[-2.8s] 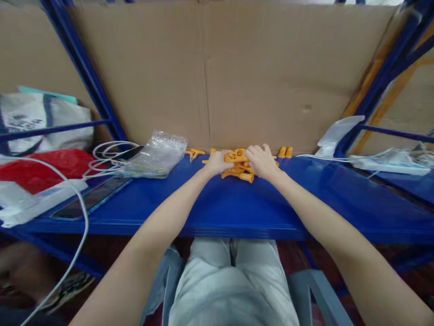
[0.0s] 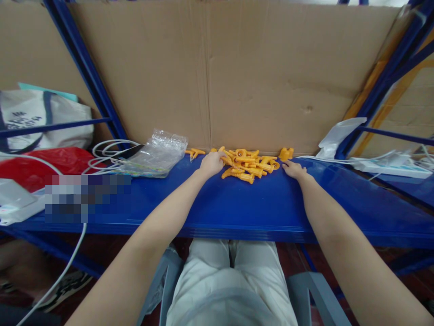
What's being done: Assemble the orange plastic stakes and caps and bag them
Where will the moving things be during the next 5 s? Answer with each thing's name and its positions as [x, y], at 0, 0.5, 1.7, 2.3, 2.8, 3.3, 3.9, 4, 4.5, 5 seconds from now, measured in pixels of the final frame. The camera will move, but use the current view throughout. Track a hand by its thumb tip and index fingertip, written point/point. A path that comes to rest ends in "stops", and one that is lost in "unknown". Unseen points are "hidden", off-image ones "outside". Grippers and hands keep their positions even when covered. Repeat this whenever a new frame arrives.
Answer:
orange plastic stake: [221, 151] hidden [203, 152] hidden hidden hidden [199, 153] stops
orange plastic stake: [214, 150] [214, 150] [214, 150] [214, 150] [216, 149] [218, 134] [230, 150] [233, 150] [241, 159] [242, 157]
right hand: [281, 163]/[280, 161] [280, 163]/[279, 161] [280, 163]/[280, 161] [280, 163]/[280, 161] [280, 163]/[279, 161] [279, 165]/[279, 160] [277, 158]/[275, 154] [273, 153]/[270, 149] [244, 158]/[250, 165] [244, 160]/[247, 156]

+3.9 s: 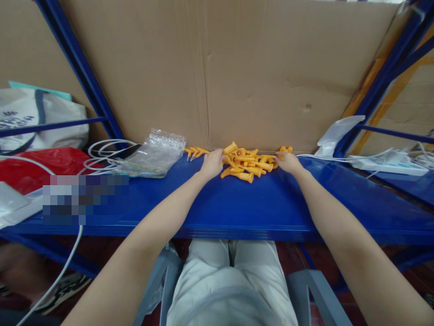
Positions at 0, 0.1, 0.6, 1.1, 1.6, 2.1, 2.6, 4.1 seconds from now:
orange plastic stake: [229, 149] [232, 149] [241, 158] [241, 156] [239, 156] [240, 156] [239, 157] [238, 159]
left hand: [221, 156]/[225, 154] [223, 156]/[227, 153] [232, 161]/[237, 160] [232, 160]/[234, 160] stops
right hand: [276, 156]/[274, 152] [272, 151]/[269, 147] [243, 157]/[249, 164] [243, 159]/[246, 155] [244, 156]/[244, 156] [248, 160]/[243, 152] [249, 162]/[244, 155] [244, 162]/[238, 157]

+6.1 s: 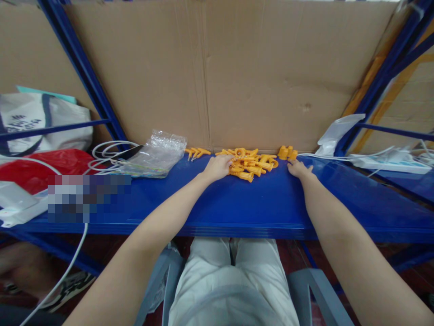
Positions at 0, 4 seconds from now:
orange plastic stake: [232, 160] [203, 152]
left hand: [229, 163]/[234, 158] [227, 153]/[228, 147]

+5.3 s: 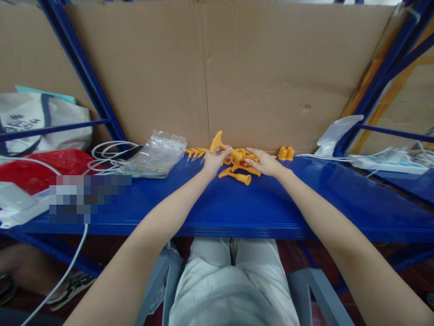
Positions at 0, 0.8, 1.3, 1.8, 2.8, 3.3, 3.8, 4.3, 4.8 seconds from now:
orange plastic stake: [218, 142] [223, 147] [231, 155] [230, 154] [230, 156] [226, 157] [226, 158] [226, 156] [218, 147]
orange plastic cap: hidden [249, 158] [251, 156] [252, 155] [253, 155] [276, 146] [291, 153] [286, 160] [287, 160]
left hand: [232, 148]/[228, 148] [231, 149]/[226, 141] [226, 156]/[229, 138] [228, 158]/[226, 143] [227, 159]/[227, 151] [227, 160]/[227, 152] [228, 160]/[228, 154] [227, 158]/[228, 154] [216, 156]/[223, 151]
right hand: [244, 160]/[243, 150] [242, 161]/[241, 154] [246, 160]/[244, 153] [247, 157]/[244, 150] [256, 158]/[248, 152] [273, 150]/[273, 137] [289, 157]/[288, 149] [281, 165]/[277, 161] [288, 163]/[282, 163]

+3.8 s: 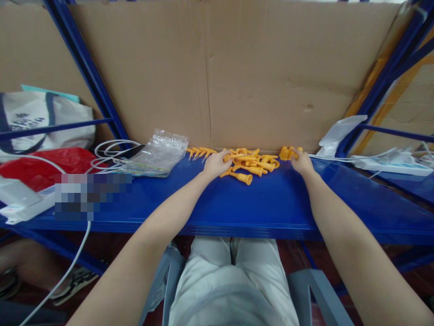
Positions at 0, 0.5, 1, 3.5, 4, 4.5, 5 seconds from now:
orange plastic stake: [228, 158] [227, 156] [220, 147] [210, 150] stops
orange plastic stake: hidden hidden hidden [220, 160] [220, 160] [219, 162] [223, 141]
left hand: [230, 160]/[230, 153] [229, 158]/[230, 153] [218, 156]/[224, 151] [214, 154]/[211, 146] [217, 148]/[214, 148] [224, 158]/[224, 160] [222, 139]/[225, 134]
right hand: [291, 157]/[290, 149] [283, 165]/[278, 161] [290, 164]/[284, 163] [282, 166]/[279, 162] [281, 166]/[279, 162] [280, 166]/[279, 162] [280, 158]/[280, 156]

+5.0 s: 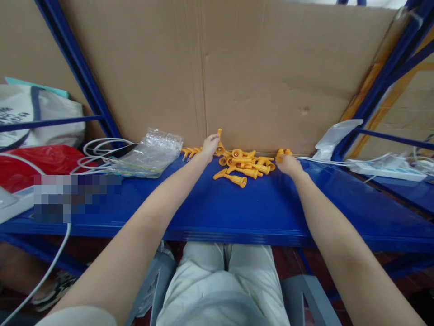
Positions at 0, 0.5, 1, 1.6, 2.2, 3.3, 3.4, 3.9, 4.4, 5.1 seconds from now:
orange plastic stake: [219, 142] [237, 142] [231, 148] [236, 151] [230, 153] [233, 158] stops
left hand: [217, 140]/[220, 135] [238, 146]/[243, 143] [229, 155]/[236, 147] [230, 163]/[241, 146] [226, 153]/[227, 134] [222, 158]/[229, 136] [223, 158]/[228, 137] [228, 159]/[226, 141] [226, 160]/[228, 142] [227, 162]/[226, 146]
right hand: [276, 161]/[276, 158] [238, 156]/[233, 149] [230, 166]/[227, 155] [239, 166]/[236, 158] [239, 156]/[236, 155] [238, 162]/[235, 158] [238, 162]/[237, 156] [246, 157]/[238, 154] [240, 163]/[239, 159] [239, 163]/[238, 157]

